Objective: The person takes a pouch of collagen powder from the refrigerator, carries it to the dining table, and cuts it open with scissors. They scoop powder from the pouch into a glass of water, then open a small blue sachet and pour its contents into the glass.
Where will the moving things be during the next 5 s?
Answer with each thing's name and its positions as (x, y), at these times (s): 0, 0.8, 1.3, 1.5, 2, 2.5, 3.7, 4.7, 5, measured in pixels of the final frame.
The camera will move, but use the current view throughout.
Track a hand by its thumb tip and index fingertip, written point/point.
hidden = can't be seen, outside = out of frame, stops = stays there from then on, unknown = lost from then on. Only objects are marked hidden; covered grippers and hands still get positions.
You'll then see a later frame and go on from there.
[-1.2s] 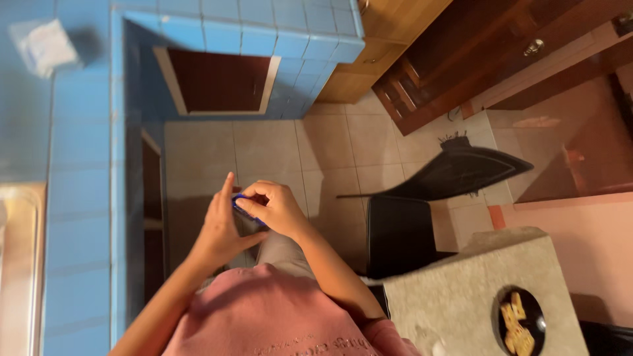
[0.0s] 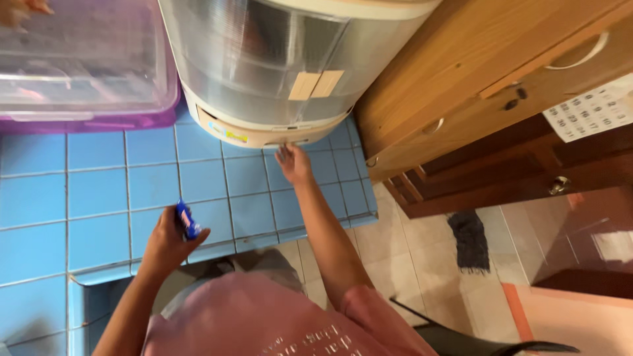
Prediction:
small blue coffee mix sachet: (187, 222) (224, 213) (238, 218) (269, 219) (267, 157) (397, 281) outside outside outside
beige cutlery drawer: (269, 135) (275, 157) (275, 157) (273, 161) (263, 133) hidden hidden hidden hidden
left hand: (206, 232)/(181, 212) (234, 231)/(228, 198) (243, 239)/(245, 202) (271, 239)/(274, 205) (279, 174)/(272, 146) (384, 291)/(399, 267) outside outside outside
right hand: (289, 144)/(287, 140) (286, 210)/(280, 210) (295, 179)/(291, 171) (312, 179)/(308, 167) (326, 208)/(325, 198) (402, 289)/(399, 300) outside outside outside

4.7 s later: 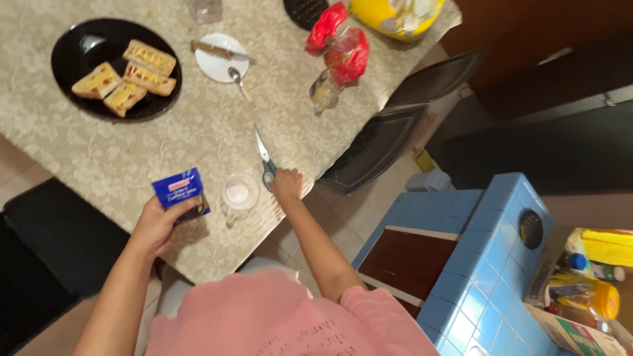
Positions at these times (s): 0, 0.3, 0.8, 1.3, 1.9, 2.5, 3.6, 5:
small blue coffee mix sachet: (182, 195) (202, 189) (209, 188) (198, 203) (186, 205) (180, 215) (205, 222) (238, 194)
gray-handled scissors: (266, 162) (272, 169) (261, 214) (242, 222) (222, 226) (208, 234) (197, 218) (197, 218)
left hand: (194, 203)/(192, 191) (204, 193)/(204, 182) (210, 194)/(214, 181) (200, 208)/(207, 196) (163, 209)/(168, 198) (161, 222)/(165, 217) (192, 223)/(197, 205) (229, 208)/(229, 189)
right hand: (270, 183)/(280, 177) (279, 190)/(278, 190) (268, 241)/(281, 229) (252, 244)/(268, 238) (225, 244)/(246, 239) (209, 249)/(230, 246) (213, 229)/(218, 228) (274, 204)/(272, 207)

